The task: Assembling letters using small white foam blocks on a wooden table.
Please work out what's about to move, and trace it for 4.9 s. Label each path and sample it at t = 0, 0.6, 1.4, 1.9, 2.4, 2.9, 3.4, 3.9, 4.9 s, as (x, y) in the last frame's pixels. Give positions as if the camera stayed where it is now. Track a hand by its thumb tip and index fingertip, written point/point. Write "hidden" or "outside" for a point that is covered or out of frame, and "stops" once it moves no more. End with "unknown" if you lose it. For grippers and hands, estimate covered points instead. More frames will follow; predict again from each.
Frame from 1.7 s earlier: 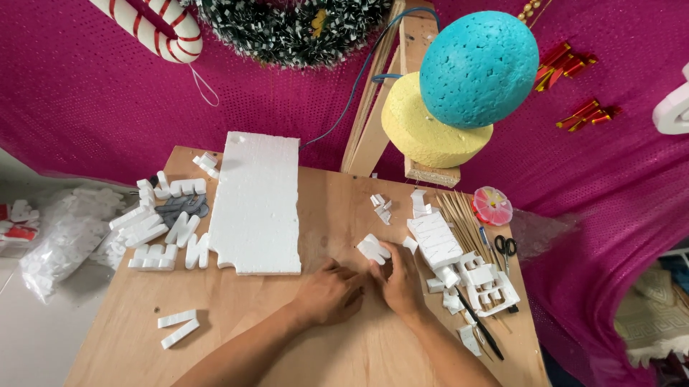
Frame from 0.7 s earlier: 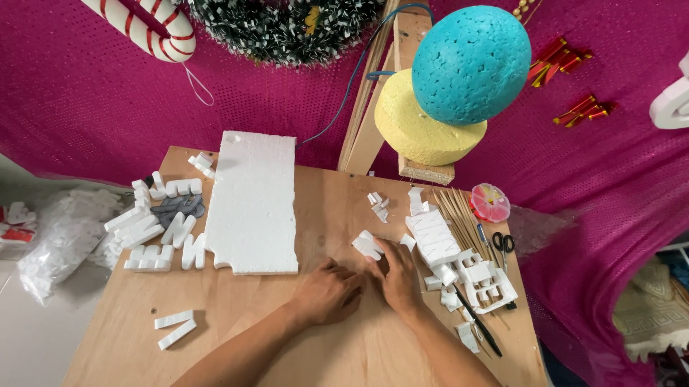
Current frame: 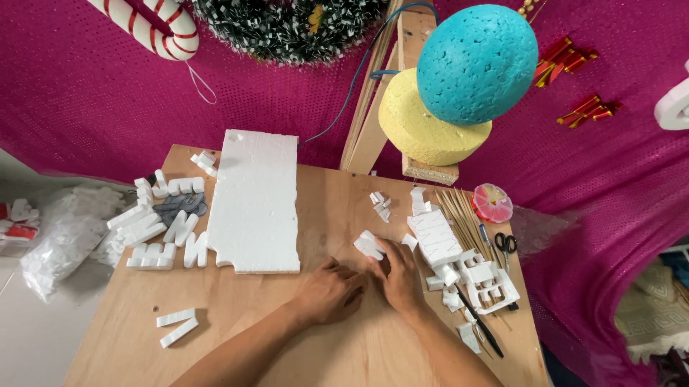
white foam letter N: (369, 245) (369, 245) (370, 247) (372, 246) (384, 242) (387, 247) (366, 216) (357, 220) (359, 223)
left hand: (358, 293)/(354, 291) (359, 292)/(355, 291) (358, 293)/(356, 290) (358, 292)/(358, 287) (358, 294)/(355, 291) (355, 295)/(354, 297) (355, 295)/(351, 293) (359, 294)/(357, 292) (343, 268)/(343, 225)
right hand: (371, 258)/(378, 238) (371, 258)/(376, 239) (371, 259)/(376, 240) (374, 256)/(379, 238) (390, 249)/(390, 235) (383, 250)/(398, 237) (370, 212)/(374, 199) (360, 213)/(356, 203) (364, 219)/(366, 210)

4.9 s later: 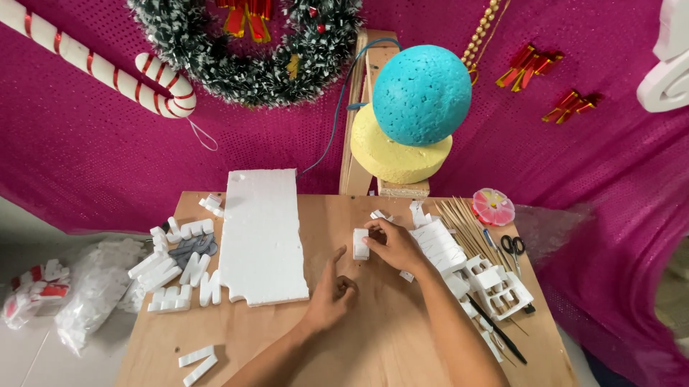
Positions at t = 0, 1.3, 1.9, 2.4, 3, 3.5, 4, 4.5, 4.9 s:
left hand: (349, 291)/(345, 248) (354, 293)/(356, 254) (354, 294)/(355, 255) (354, 293)/(355, 255) (354, 293)/(355, 257) (351, 293)/(356, 259) (350, 294)/(357, 263) stops

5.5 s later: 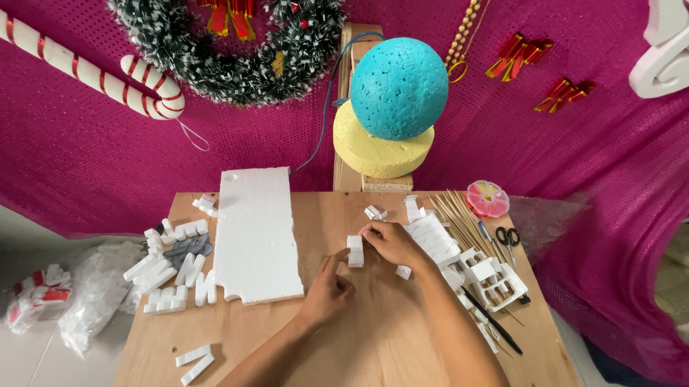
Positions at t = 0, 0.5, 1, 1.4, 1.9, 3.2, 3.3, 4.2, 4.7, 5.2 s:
white foam letter N: (355, 250) (356, 253) (355, 254) (355, 255) (355, 256) (355, 259) (355, 260) (354, 263) stops

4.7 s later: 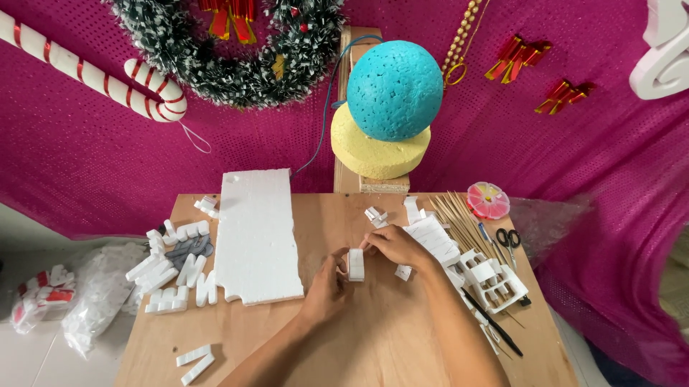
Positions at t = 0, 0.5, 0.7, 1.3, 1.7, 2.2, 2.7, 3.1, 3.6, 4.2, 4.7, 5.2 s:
white foam letter N: (356, 264) (356, 266) (356, 266) (356, 269) (356, 270) (356, 271) (355, 272) (355, 273) (360, 283) (370, 331) stops
left hand: (346, 284)/(349, 260) (344, 285)/(348, 256) (349, 285)/(349, 254) (342, 283)/(347, 265) (342, 283)/(349, 263) (340, 282)/(344, 271) (339, 281)/(347, 262) (340, 281)/(342, 271) (342, 278)/(339, 274) (336, 281)/(338, 275) (357, 317)/(355, 302) (377, 349)/(366, 309)
right hand: (367, 236)/(360, 253) (366, 236)/(360, 254) (366, 237)/(360, 254) (367, 238)/(360, 256) (367, 240)/(360, 257) (368, 241)/(360, 257) (367, 244)/(360, 259) (366, 244)/(361, 260) (368, 249)/(366, 263) (370, 246)/(373, 265) (394, 285)/(414, 288) (379, 339)/(370, 301)

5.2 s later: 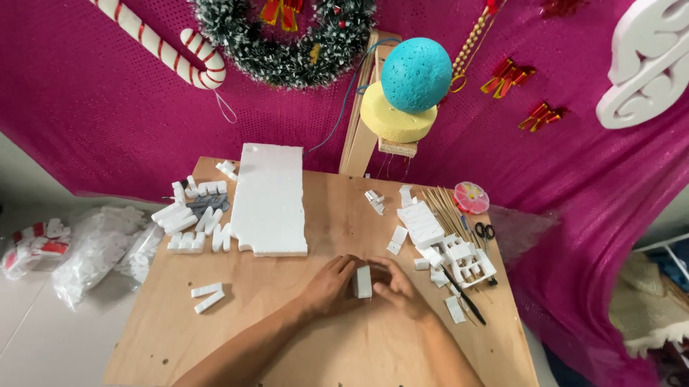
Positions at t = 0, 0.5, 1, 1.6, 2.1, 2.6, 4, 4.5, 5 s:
white foam letter N: (364, 282) (359, 283) (359, 279) (361, 275) (362, 281) (331, 263) (209, 287) stops
small marked white foam slab: (420, 224) (420, 224) (420, 224) (420, 224) (420, 224) (420, 224) (382, 234) (379, 229) (376, 234)
left hand: (370, 299)/(365, 265) (368, 302)/(356, 268) (364, 296)/(363, 262) (362, 291)/(362, 257) (366, 295)/(366, 261) (335, 279)/(337, 243) (340, 281)/(342, 257) (339, 246)/(337, 212) (339, 232)/(339, 204)
right hand: (374, 287)/(368, 261) (381, 280)/(376, 264) (390, 275)/(383, 262) (387, 269)/(385, 254) (373, 278)/(372, 272) (390, 269)/(392, 259) (375, 253)/(395, 234) (372, 248)/(387, 228) (370, 251)/(383, 226)

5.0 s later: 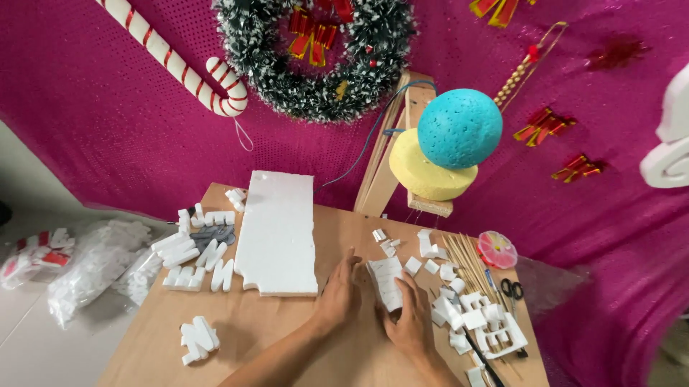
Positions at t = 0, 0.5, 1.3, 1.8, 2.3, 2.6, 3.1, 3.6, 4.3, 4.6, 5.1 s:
left hand: (348, 282)/(351, 250) (345, 291)/(353, 252) (348, 296)/(359, 261) stops
right hand: (381, 305)/(397, 279) (380, 305)/(389, 278) (379, 307)/(384, 279) stops

